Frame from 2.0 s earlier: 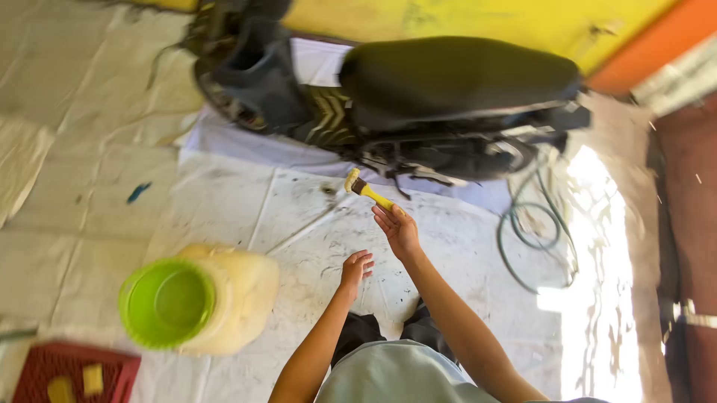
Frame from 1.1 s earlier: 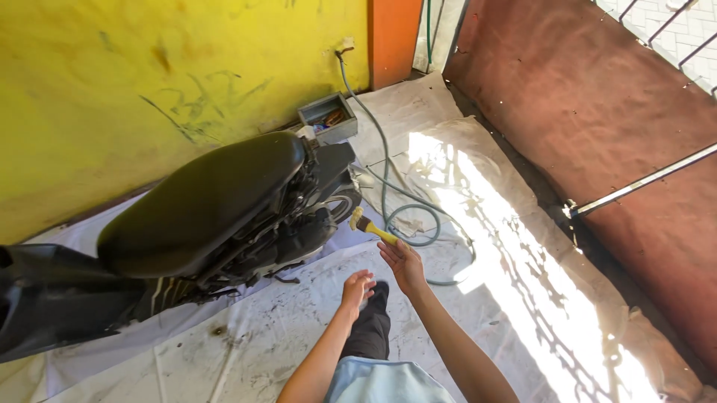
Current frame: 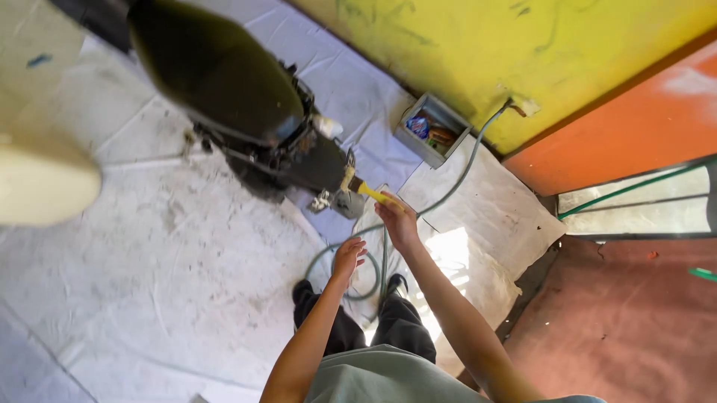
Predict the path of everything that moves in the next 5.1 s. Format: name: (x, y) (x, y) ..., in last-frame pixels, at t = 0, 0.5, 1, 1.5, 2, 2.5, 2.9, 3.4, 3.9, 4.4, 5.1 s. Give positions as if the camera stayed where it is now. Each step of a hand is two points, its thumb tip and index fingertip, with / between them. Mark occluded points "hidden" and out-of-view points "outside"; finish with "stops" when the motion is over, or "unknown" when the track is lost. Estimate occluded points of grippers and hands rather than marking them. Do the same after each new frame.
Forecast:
yellow-handled paintbrush: (366, 190) (372, 186) (355, 179) (330, 180) (328, 178) (329, 184) (325, 192) (323, 194) (317, 191) (318, 191) (327, 190)
left hand: (361, 247)/(359, 237) (372, 262)/(366, 253) (409, 300)/(408, 299) (428, 365)/(410, 366) (442, 377)/(405, 379) (435, 377)/(408, 375) (430, 377)/(410, 375) (436, 374)/(411, 374) (433, 367)/(409, 368) (431, 361)/(407, 364) (429, 359)/(405, 363)
right hand: (386, 202)/(383, 192) (392, 192)/(388, 184) (370, 184)/(366, 179) (345, 190)/(340, 181) (339, 193)/(336, 182) (344, 196)/(338, 186) (343, 206)/(333, 195) (338, 208)/(332, 198) (335, 206)/(329, 194) (333, 203)/(328, 193) (341, 201)/(337, 194)

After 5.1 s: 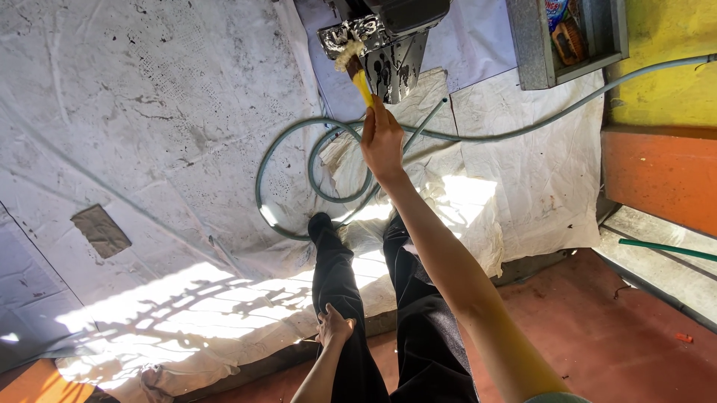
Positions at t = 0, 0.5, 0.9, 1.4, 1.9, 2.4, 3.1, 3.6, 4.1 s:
yellow-handled paintbrush: (360, 79) (375, 73) (381, 74) (395, 69) (393, 60) (402, 64) (416, 53) (430, 36) (394, 45)
left hand: (354, 320)/(328, 307) (358, 317)/(333, 302) (357, 280)/(353, 267) (369, 333)/(362, 319) (388, 329)/(383, 314) (384, 329)/(381, 316) (403, 315)/(402, 303) (397, 313)/(397, 298) (431, 300)/(421, 289)
right hand: (371, 113)/(372, 96) (384, 105)/(384, 87) (392, 102)/(392, 89) (405, 97)/(402, 86) (402, 94)/(401, 75) (412, 94)/(410, 77) (423, 86)/(422, 67) (443, 65)/(438, 52) (414, 67)/(407, 58)

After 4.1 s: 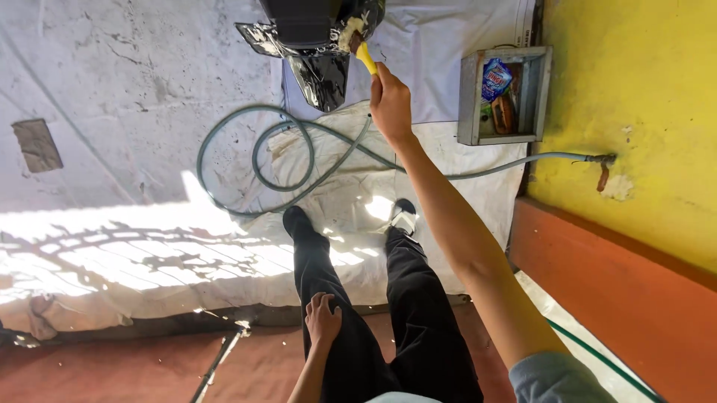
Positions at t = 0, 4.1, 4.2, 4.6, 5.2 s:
yellow-handled paintbrush: (363, 53) (383, 60) (384, 53) (385, 47) (370, 50)
right hand: (375, 78)/(371, 69) (393, 74)/(388, 69) (394, 74)/(388, 64) (396, 72)/(391, 62) (382, 78)/(377, 64)

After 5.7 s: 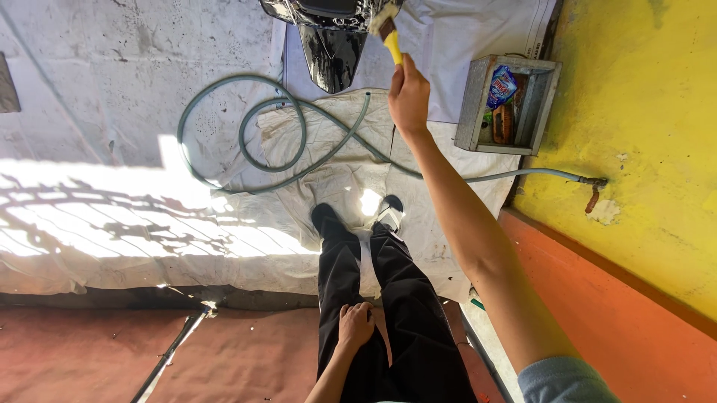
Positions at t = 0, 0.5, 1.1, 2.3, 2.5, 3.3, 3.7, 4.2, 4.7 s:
yellow-handled paintbrush: (392, 40) (399, 28) (390, 37) (349, 43) (344, 40) (364, 46) (381, 47) (405, 35) (416, 25)
left hand: (373, 313)/(370, 307) (372, 314)/(369, 307) (372, 313)/(369, 305) (366, 314)/(364, 306) (363, 316)/(362, 307) (354, 321)/(354, 310) stops
right hand: (399, 68)/(395, 58) (406, 58)/(406, 41) (395, 62)/(396, 44) (355, 74)/(358, 52) (349, 70)/(352, 49) (369, 76)/(369, 55) (389, 76)/(392, 56) (409, 68)/(412, 46) (416, 62)/(421, 40)

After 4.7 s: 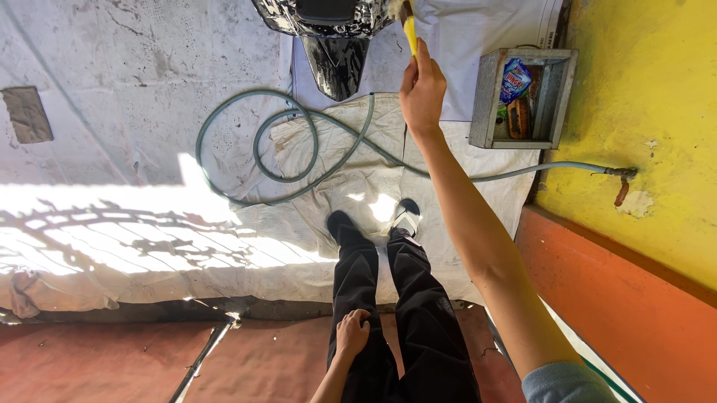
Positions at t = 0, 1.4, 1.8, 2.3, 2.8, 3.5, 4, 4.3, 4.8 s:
yellow-handled paintbrush: (409, 25) (344, 49) (323, 31) (321, 48) (318, 44) (319, 44) (335, 49) (351, 47) (369, 56)
left hand: (367, 322)/(368, 314) (335, 327)/(307, 321) (330, 328)/(308, 327) (335, 332)/(311, 333) (336, 325)/(311, 327) (335, 326)/(312, 329) (333, 327)/(310, 330) (333, 326)/(311, 328) (327, 323)/(327, 305)
right hand: (411, 61)/(414, 39) (351, 82)/(353, 53) (334, 73)/(328, 43) (329, 73)/(329, 44) (317, 66)/(316, 72) (320, 73)/(320, 76) (332, 75)/(335, 77) (351, 74)/(351, 78) (371, 74)/(369, 75)

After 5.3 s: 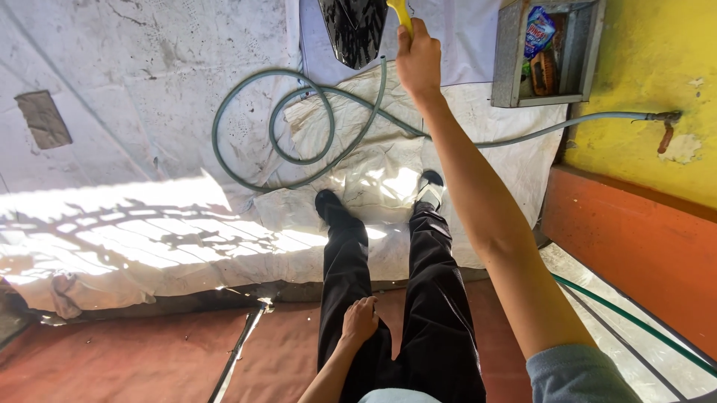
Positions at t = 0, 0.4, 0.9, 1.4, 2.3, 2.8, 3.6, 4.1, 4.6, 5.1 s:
yellow-handled paintbrush: (399, 6) (397, 0) outside outside outside (355, 9) (337, 20) (331, 9) (317, 9) (323, 19)
left hand: (372, 314)/(373, 299) (386, 313)/(383, 299) (391, 311)/(388, 299) (392, 311)/(390, 298) (393, 310)/(390, 299) (394, 308)/(391, 297) (395, 307)/(392, 296) (396, 303)/(394, 294) (390, 301)/(389, 290) (387, 298)/(386, 288)
right hand: (399, 28)/(396, 29) (409, 18)/(400, 30) (414, 9)/(403, 18) (406, 10)/(387, 38) (384, 23)/(376, 47) (363, 32)/(363, 49) (347, 35)/(350, 55) (336, 33)/(338, 54) (319, 22)/(321, 48) (316, 22)/(319, 37)

